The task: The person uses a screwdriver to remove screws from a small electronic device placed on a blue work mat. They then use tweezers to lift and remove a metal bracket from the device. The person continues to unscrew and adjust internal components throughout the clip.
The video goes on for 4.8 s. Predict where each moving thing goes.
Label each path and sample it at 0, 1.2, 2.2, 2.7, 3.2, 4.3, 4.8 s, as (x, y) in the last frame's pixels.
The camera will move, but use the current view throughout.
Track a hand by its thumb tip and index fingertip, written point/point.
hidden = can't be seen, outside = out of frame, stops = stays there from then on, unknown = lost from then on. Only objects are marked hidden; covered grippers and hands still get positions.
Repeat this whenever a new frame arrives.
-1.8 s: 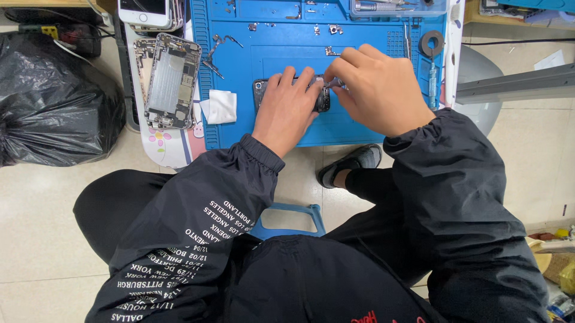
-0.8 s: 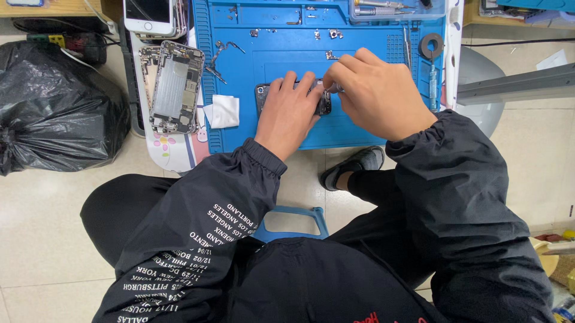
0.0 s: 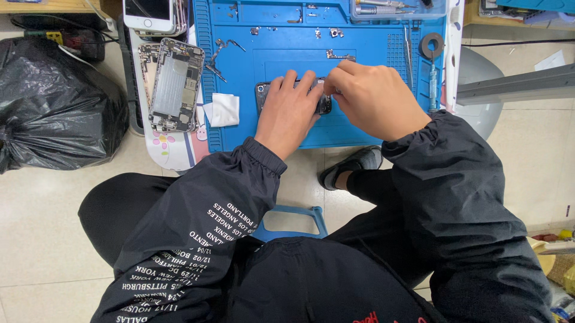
silver precision screwdriver: hidden (338, 85) (343, 84) (346, 82) (343, 83) (389, 42) outside
right hand: (341, 86)/(334, 90) (342, 81)/(334, 78) (341, 90)/(335, 71) (334, 81)/(340, 75) (340, 88)/(331, 61) (361, 42)/(375, 38) outside

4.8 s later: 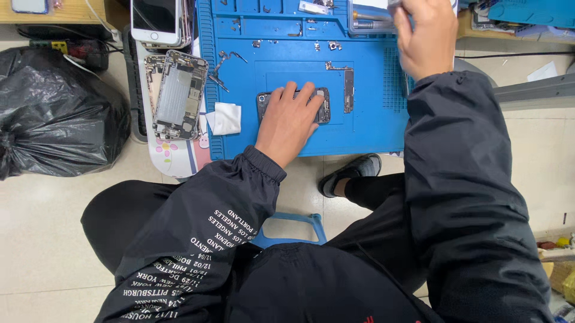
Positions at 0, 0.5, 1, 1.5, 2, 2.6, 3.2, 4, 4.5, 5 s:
silver precision screwdriver: (395, 4) (368, 7) (380, 7) (380, 7) (380, 7) hidden hidden hidden hidden hidden
curved metal tweezers: (402, 62) (402, 62) (402, 62) (408, 53) (355, 104) (330, 117) (324, 124) stops
opened black smartphone: (293, 107) (293, 107) (294, 106) (292, 110) (284, 115) stops
left hand: (313, 123)/(316, 98) (313, 123)/(315, 101) (312, 122)/(314, 103) (310, 126)/(313, 108) (302, 131)/(307, 112) stops
right hand: (398, 2)/(395, 6) (376, 5)/(372, 3) (422, 24)/(418, 27) (407, 59)/(410, 45) (366, 108)/(356, 93) (330, 115)/(329, 108) (323, 116)/(326, 114) stops

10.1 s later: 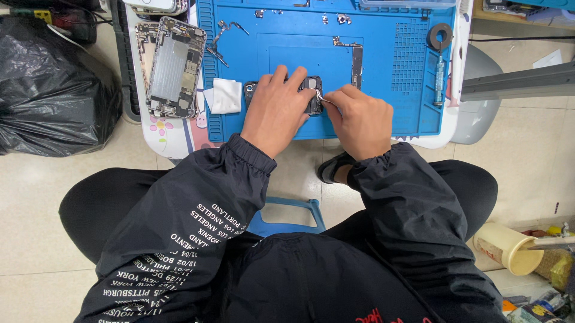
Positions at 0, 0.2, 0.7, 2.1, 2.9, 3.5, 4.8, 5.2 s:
curved metal tweezers: (330, 102) (328, 102) (337, 98) (352, 97) (344, 103) (342, 103) (346, 107) (347, 106)

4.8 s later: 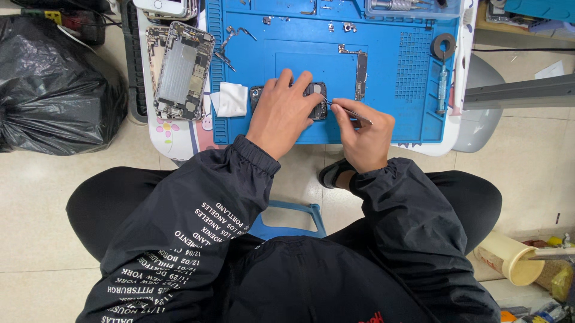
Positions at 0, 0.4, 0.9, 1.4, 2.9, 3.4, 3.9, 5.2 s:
curved metal tweezers: (350, 113) (351, 113) (350, 112) (350, 108) (357, 104) (360, 107) (356, 105) (355, 111)

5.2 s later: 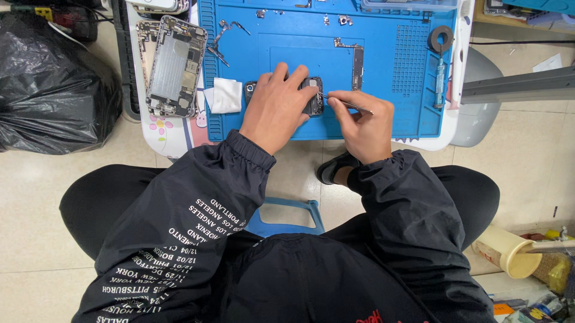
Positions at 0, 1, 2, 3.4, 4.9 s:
curved metal tweezers: (350, 105) (374, 91) (400, 68) (398, 77) hidden
light blue screwdriver: (440, 81) (440, 81) (440, 81) (473, 64) (382, 59)
left hand: (305, 115)/(311, 92) (323, 94)/(323, 87) (329, 63)/(330, 65) (337, 67)/(333, 68) (320, 74)/(317, 80)
right hand: (336, 96)/(328, 93) (357, 85)/(350, 86) (397, 81)/(397, 65) (453, 48)/(455, 50) (359, 59)/(362, 56)

